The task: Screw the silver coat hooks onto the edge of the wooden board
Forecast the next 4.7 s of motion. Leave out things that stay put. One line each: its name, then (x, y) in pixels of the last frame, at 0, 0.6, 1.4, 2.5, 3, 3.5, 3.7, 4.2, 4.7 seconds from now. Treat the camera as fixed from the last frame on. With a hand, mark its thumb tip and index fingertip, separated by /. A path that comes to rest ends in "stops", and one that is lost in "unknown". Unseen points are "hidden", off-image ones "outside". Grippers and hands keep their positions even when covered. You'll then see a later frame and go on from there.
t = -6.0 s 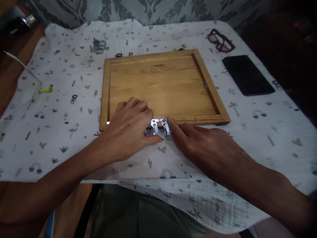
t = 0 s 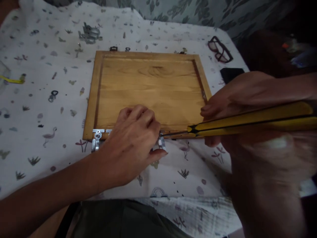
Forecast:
yellow and black screwdriver: (233, 124) (233, 110) (224, 107) (246, 97) (230, 103) (227, 117) (230, 114) (228, 118) (227, 115)

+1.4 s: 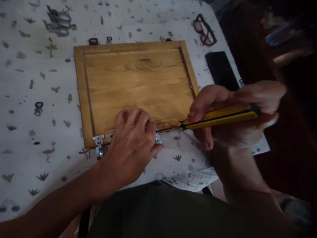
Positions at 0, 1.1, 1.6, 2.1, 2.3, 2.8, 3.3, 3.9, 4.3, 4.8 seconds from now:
yellow and black screwdriver: (208, 119) (224, 110) (212, 113) (210, 127) (212, 124) (211, 128) (210, 125) (208, 127) (208, 130) (216, 132)

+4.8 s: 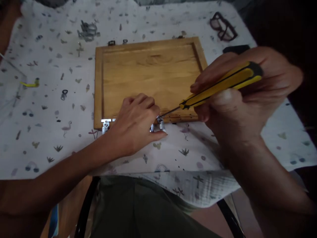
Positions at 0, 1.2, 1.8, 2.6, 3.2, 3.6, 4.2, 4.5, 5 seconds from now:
yellow and black screwdriver: (211, 93) hidden hidden hidden (219, 82) (213, 87) (202, 85) (204, 89) (203, 84)

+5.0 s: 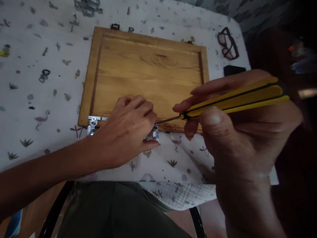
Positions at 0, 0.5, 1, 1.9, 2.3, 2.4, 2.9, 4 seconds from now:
yellow and black screwdriver: (220, 104) (220, 107) hidden (225, 117) (221, 119) (220, 120) (222, 115) (222, 109)
right hand: (195, 111)/(192, 90) (182, 118)/(202, 100) unknown

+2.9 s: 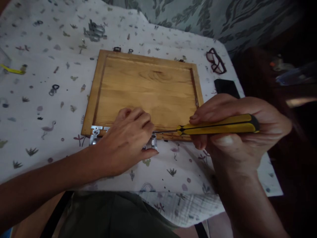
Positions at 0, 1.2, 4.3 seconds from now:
right hand: (208, 136)/(214, 112) (215, 121)/(208, 110) unknown

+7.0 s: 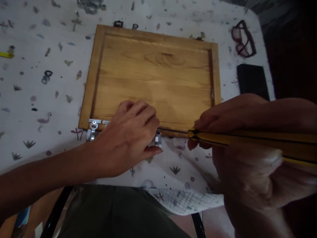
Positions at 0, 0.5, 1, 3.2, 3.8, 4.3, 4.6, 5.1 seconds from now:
yellow and black screwdriver: hidden hidden (241, 148) (252, 155) (247, 169) (245, 170) (243, 166) (247, 155)

